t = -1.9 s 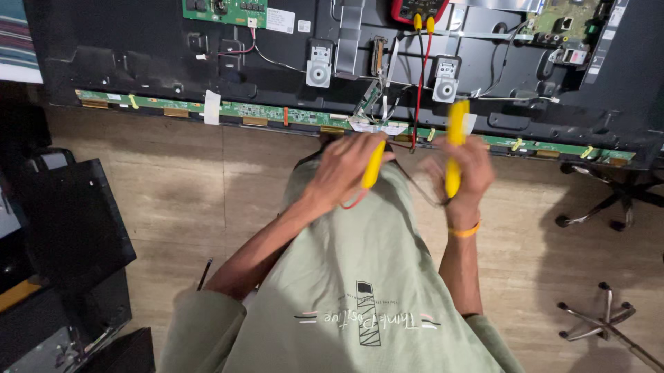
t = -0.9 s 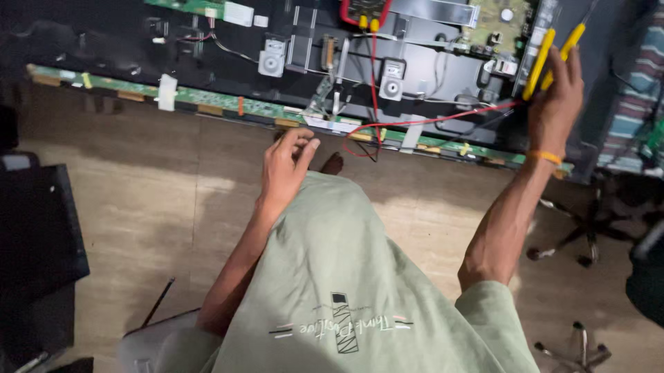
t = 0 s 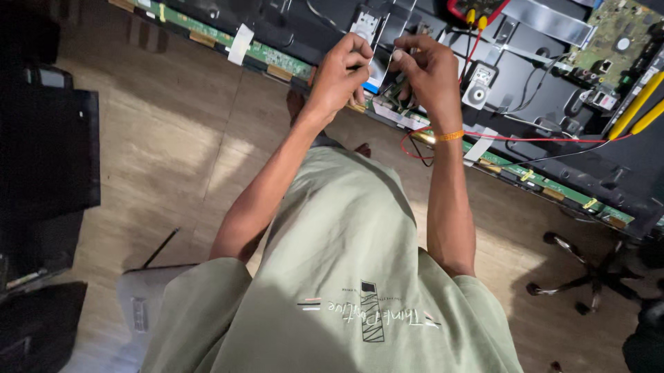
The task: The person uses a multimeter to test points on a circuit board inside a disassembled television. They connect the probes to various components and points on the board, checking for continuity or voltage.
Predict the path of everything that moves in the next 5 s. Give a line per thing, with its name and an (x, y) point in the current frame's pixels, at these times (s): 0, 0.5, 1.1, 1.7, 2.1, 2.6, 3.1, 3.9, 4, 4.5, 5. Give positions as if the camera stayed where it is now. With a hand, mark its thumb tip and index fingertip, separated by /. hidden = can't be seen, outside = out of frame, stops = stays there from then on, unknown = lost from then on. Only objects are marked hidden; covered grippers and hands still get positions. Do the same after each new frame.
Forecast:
flat ribbon cable with blue tip: (379, 62) (377, 67) (374, 71) stops
left hand: (373, 67)/(370, 51) (363, 74)/(362, 54) (356, 97)/(352, 85) (356, 101)/(356, 85) (352, 99)/(357, 86) (351, 103)/(356, 90) (352, 100)/(357, 89) (361, 82)/(358, 75) (363, 80)/(361, 73) stops
right hand: (396, 56)/(395, 46) (378, 77)/(383, 55) (379, 77)/(385, 58) (379, 78)/(385, 59) (379, 76)/(388, 64) (378, 77)/(388, 68) (379, 78)/(392, 75) (379, 77)/(391, 68) (378, 78)/(391, 69) (381, 79)/(392, 69) (383, 78)/(393, 75)

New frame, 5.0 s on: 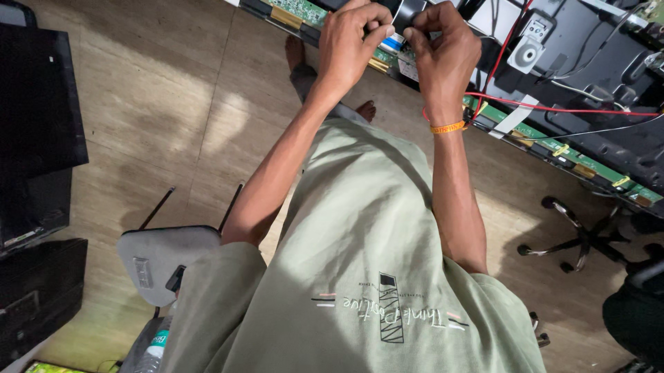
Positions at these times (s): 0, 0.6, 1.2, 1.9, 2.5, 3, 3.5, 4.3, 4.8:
left hand: (393, 29)/(384, 22) (398, 25)/(388, 23) (394, 27)/(383, 25) (388, 30)/(378, 20) (374, 54)/(389, 36) (381, 52)/(385, 36) (383, 53)/(384, 36) (385, 51)/(395, 30) (381, 52)/(390, 30)
right hand: (412, 29)/(425, 26) (411, 33)/(426, 28) (406, 33)/(414, 23) (407, 53)/(405, 45) (415, 52)/(411, 38) (411, 22)/outside (407, 17)/(422, 14) (407, 24)/(415, 17) (405, 32)/(409, 25)

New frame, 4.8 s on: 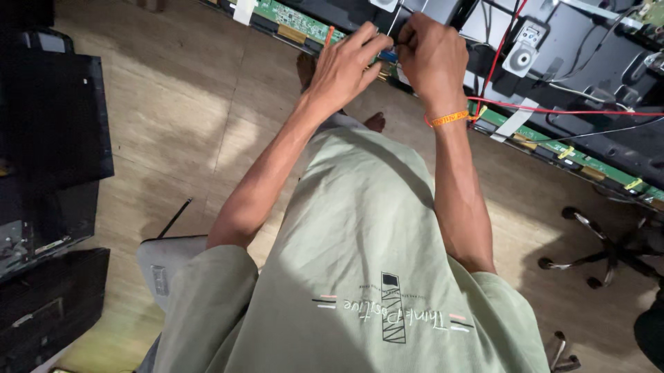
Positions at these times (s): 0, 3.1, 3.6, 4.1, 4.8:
yellow probe with red lead: hidden hidden outside outside (393, 108)
yellow probe with black lead: hidden hidden outside outside (372, 125)
left hand: (380, 62)/(387, 41) (390, 71)/(383, 66) (427, 106)/(422, 102) (433, 128)/(440, 102) (366, 111)/(363, 77)

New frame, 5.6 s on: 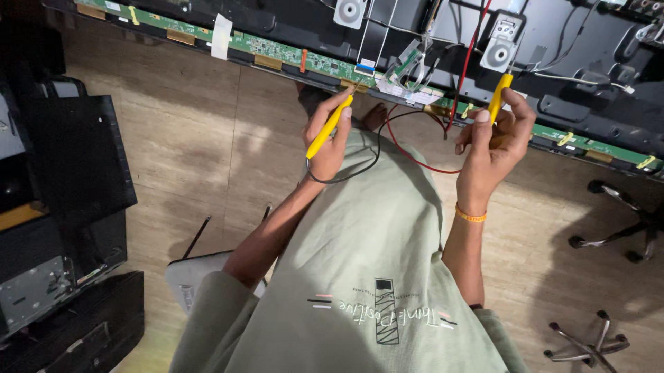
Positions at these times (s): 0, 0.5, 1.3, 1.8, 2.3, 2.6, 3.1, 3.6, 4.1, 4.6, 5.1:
yellow probe with red lead: (498, 102) (508, 100) (511, 100) (510, 107) outside (651, 50) (655, 45) (653, 45) (655, 49) (663, 46) (662, 46)
yellow probe with black lead: (329, 127) (327, 127) (326, 126) (323, 126) (319, 127) (318, 125) (318, 123) (316, 123) (319, 125) (323, 126) (329, 126)
left hand: (348, 109)/(346, 92) (345, 109)/(345, 93) (345, 108)/(346, 94) (343, 107)/(343, 97) (339, 106)/(344, 96) (336, 104)/(341, 96) (337, 104)/(342, 96) (335, 103)/(340, 95) (338, 106)/(344, 95) (343, 107)/(347, 95) (348, 107)/(349, 94)
right hand: (485, 112)/(503, 97) (496, 108)/(513, 96) (497, 110)/(507, 104) (505, 108)/(508, 105) outside (655, 26)/outside (652, 21)/(653, 15) (654, 20)/(656, 14) (656, 24)/(659, 18) outside outside

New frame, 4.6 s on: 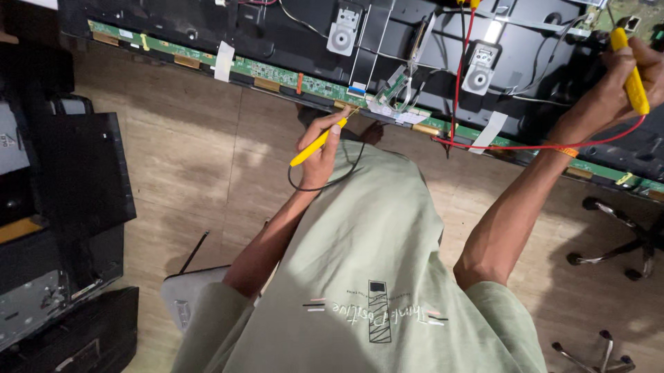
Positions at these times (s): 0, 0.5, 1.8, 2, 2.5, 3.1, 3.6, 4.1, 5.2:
yellow probe with red lead: (630, 73) (629, 72) (624, 72) (624, 72) (622, 73) (617, 75) (611, 76) (601, 78) (609, 80)
yellow probe with black lead: (317, 143) (324, 143) (337, 151) (338, 151) (337, 151) (325, 143) (322, 144) (317, 143) (325, 144)
left hand: (336, 125)/(340, 115) (341, 125)/(342, 114) (352, 132)/(350, 117) (352, 131)/(351, 117) (352, 131)/(352, 116) (343, 125)/(345, 112) (341, 126)/(343, 112) (337, 124)/(338, 113) (344, 125)/(347, 113)
right hand: (630, 51)/(635, 41) (633, 48)/(636, 41) (624, 56)/(630, 46) (624, 55)/(629, 46) (624, 52)/(622, 49) (615, 55)/(618, 48) (610, 55)/(616, 48) (604, 57)/(612, 47) (604, 60)/(608, 53)

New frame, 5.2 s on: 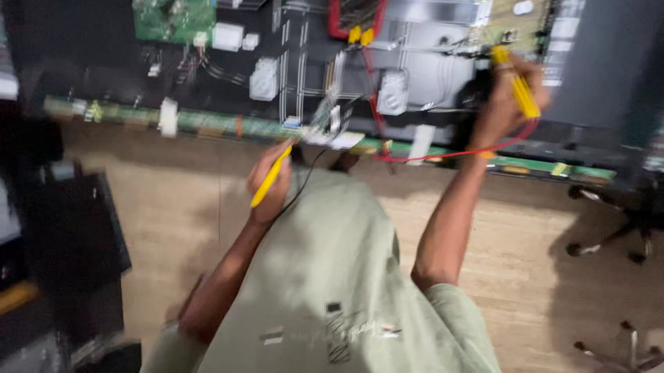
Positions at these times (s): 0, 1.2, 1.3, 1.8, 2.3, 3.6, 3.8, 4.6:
yellow probe with red lead: (517, 83) (531, 77) (531, 77) (530, 77) (526, 78) (421, 169) (407, 171) (403, 163)
yellow probe with black lead: (271, 177) (269, 178) (268, 177) (267, 177) (267, 176) (403, 162) (390, 164) (386, 156)
left hand: (286, 158)/(286, 146) (283, 158)/(282, 148) (281, 158)/(279, 147) (281, 157)/(279, 147) (281, 157)/(279, 147) outside outside outside
right hand: (508, 66)/(510, 60) (530, 58)/(527, 48) (529, 59)/(526, 50) (529, 60)/(527, 52) (525, 62)/(519, 56) (411, 159)/(414, 151) (397, 161)/(400, 151) (393, 152)/(393, 143)

